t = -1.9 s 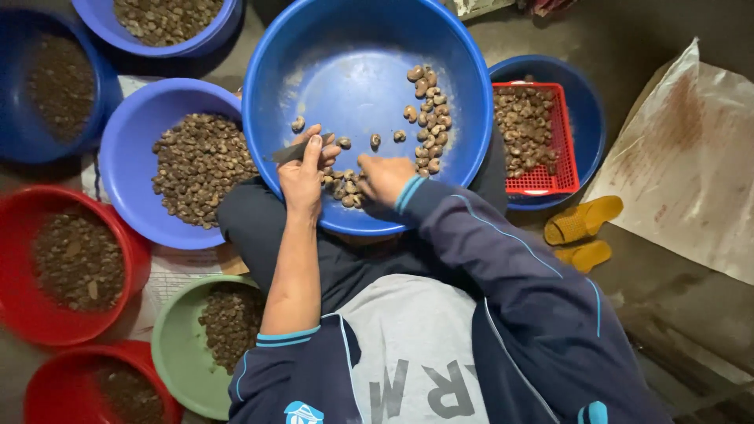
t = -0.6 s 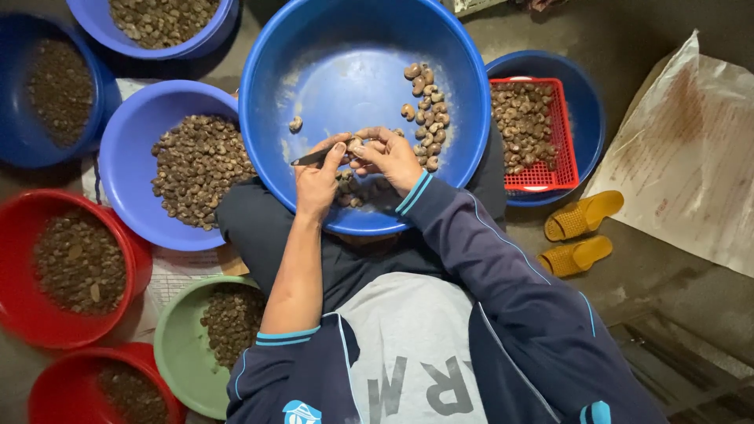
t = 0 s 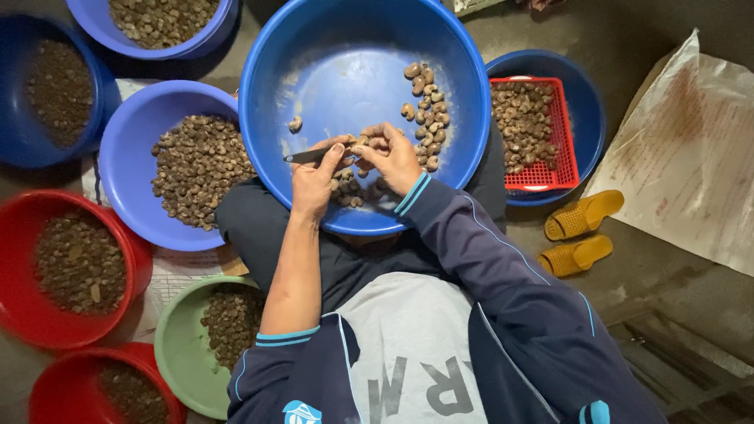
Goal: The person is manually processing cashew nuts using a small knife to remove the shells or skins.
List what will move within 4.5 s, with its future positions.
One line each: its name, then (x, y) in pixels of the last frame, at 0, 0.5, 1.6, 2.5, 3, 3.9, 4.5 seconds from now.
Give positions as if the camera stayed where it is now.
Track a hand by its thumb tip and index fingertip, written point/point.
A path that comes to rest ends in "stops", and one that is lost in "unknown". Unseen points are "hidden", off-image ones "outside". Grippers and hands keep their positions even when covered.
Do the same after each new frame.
cashew nut: (359, 143) (360, 147) (364, 141) (384, 143) hidden hidden hidden
cashew nut: (373, 139) (373, 139) (373, 139) (373, 139) (373, 139) (362, 140) (356, 146)
left hand: (339, 147)/(343, 140) (346, 148)/(348, 140) (348, 149)/(351, 142) (338, 145)/(342, 140) (322, 146)/(327, 136) (330, 144)/(336, 138) (343, 149)/(345, 142)
right hand: (360, 148)/(365, 134) (354, 155)/(366, 143) (359, 152)/(364, 136) (379, 146)/(396, 132) (533, 121)/(559, 105) (360, 150)/(364, 137) (357, 153)/(360, 137)

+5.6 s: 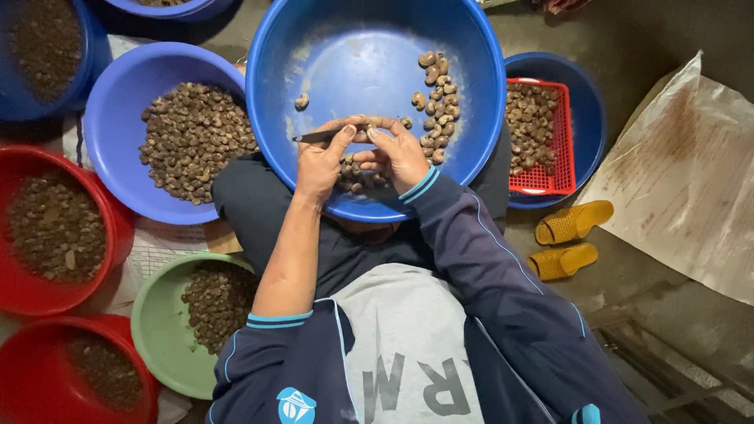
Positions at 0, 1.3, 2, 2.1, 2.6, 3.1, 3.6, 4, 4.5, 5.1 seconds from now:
small dark knife: (320, 135) (308, 127) (300, 130) (300, 130) (306, 130) (310, 132) (313, 133) (321, 137) stops
cashew nut: hidden hidden hidden hidden hidden hidden (359, 153) (360, 129) stops
left hand: (357, 129)/(360, 121) (333, 119)/(334, 112) (322, 120)/(324, 112) (322, 120)/(323, 113) (329, 122)/(330, 115) (333, 124)/(334, 117) (335, 124)/(337, 118) (353, 130)/(355, 122) stops
right hand: (373, 131)/(372, 122) (553, 120)/(575, 109) (344, 177)/(345, 169) (351, 179)/(350, 170) (358, 181)/(360, 173) (362, 180)/(356, 173) (354, 161)/(362, 156) (365, 135)/(365, 123) stops

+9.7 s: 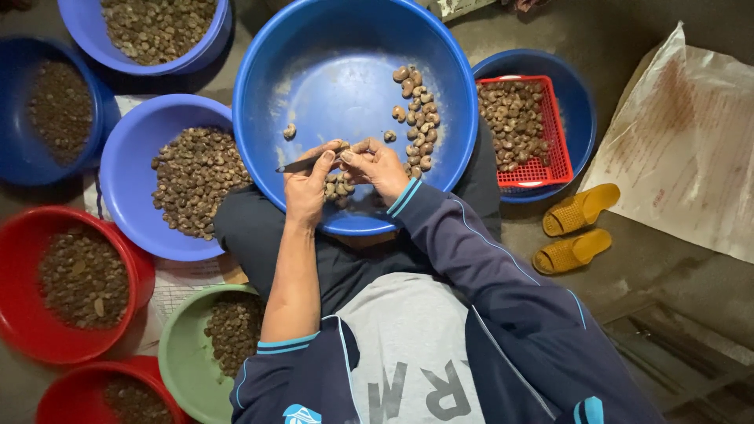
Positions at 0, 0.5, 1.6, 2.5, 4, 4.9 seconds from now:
left hand: (331, 153)/(335, 145) (332, 154)/(334, 147) (316, 150)/(318, 144) (318, 154)/(318, 147) (337, 156)/(337, 148) (330, 154)/(332, 146)
right hand: (346, 154)/(352, 151) (345, 154)/(352, 151) (504, 110)/(520, 102) (355, 203)/(348, 192) (352, 155)/(349, 143) (347, 155)/(344, 145)

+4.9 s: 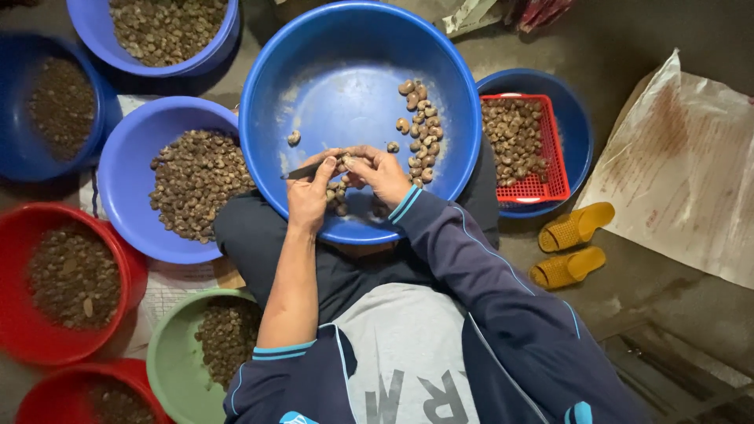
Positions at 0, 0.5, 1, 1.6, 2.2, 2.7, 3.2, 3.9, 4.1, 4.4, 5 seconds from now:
small dark knife: (307, 171) (286, 179) (265, 177) (293, 161) (309, 169) (308, 174) (306, 163) (305, 166) (304, 165) (301, 164) (308, 166)
cashew nut: (336, 159) (336, 159) (336, 159) (335, 148) (351, 152) (351, 151) (343, 151) stops
left hand: (333, 159)/(335, 152) (305, 168)/(309, 160) (275, 163)/(284, 150) (313, 148)/(315, 141) (332, 159)/(336, 153) (335, 163)/(340, 157) (331, 154)/(335, 147) (328, 152)/(332, 145) (326, 151)/(330, 144) (322, 150)/(328, 143) (334, 152)/(338, 147)
right hand: (349, 161)/(346, 152) (455, 139)/(461, 120) (349, 162)/(342, 143) (336, 158)/(338, 152) (355, 160)/(356, 144) (349, 164)/(351, 147) (347, 156)/(344, 141) (346, 154)/(344, 137) (349, 146)/(343, 136) (347, 148)/(345, 135) (342, 157)/(344, 134)

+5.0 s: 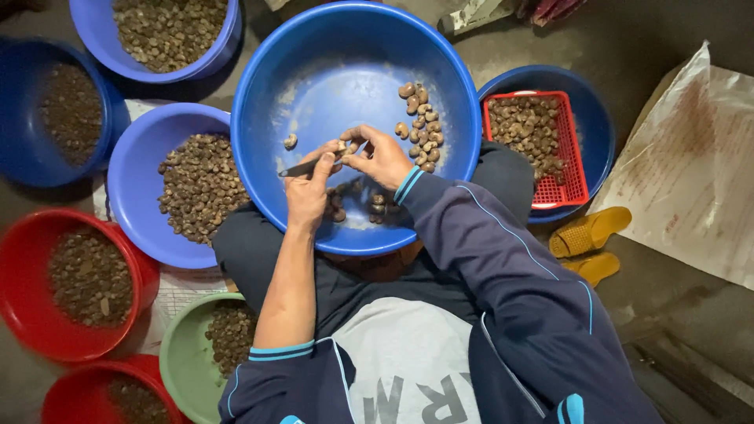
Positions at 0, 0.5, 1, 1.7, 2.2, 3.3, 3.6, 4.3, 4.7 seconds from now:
left hand: (330, 154)/(335, 149) (322, 154)/(326, 147) (325, 154)/(328, 148) (327, 155)/(328, 148) (312, 151)/(318, 145) (310, 151)/(316, 146) (322, 156)/(326, 152) (324, 157)/(327, 152) (327, 147)/(331, 143)
right hand: (341, 159)/(343, 135) (341, 160)/(338, 141) (342, 161)/(342, 145) (343, 163)/(342, 147) (347, 150)/(346, 135) (379, 186)/(377, 167) (369, 209)/(358, 189) (377, 182)/(377, 177) (358, 144)/(355, 139)

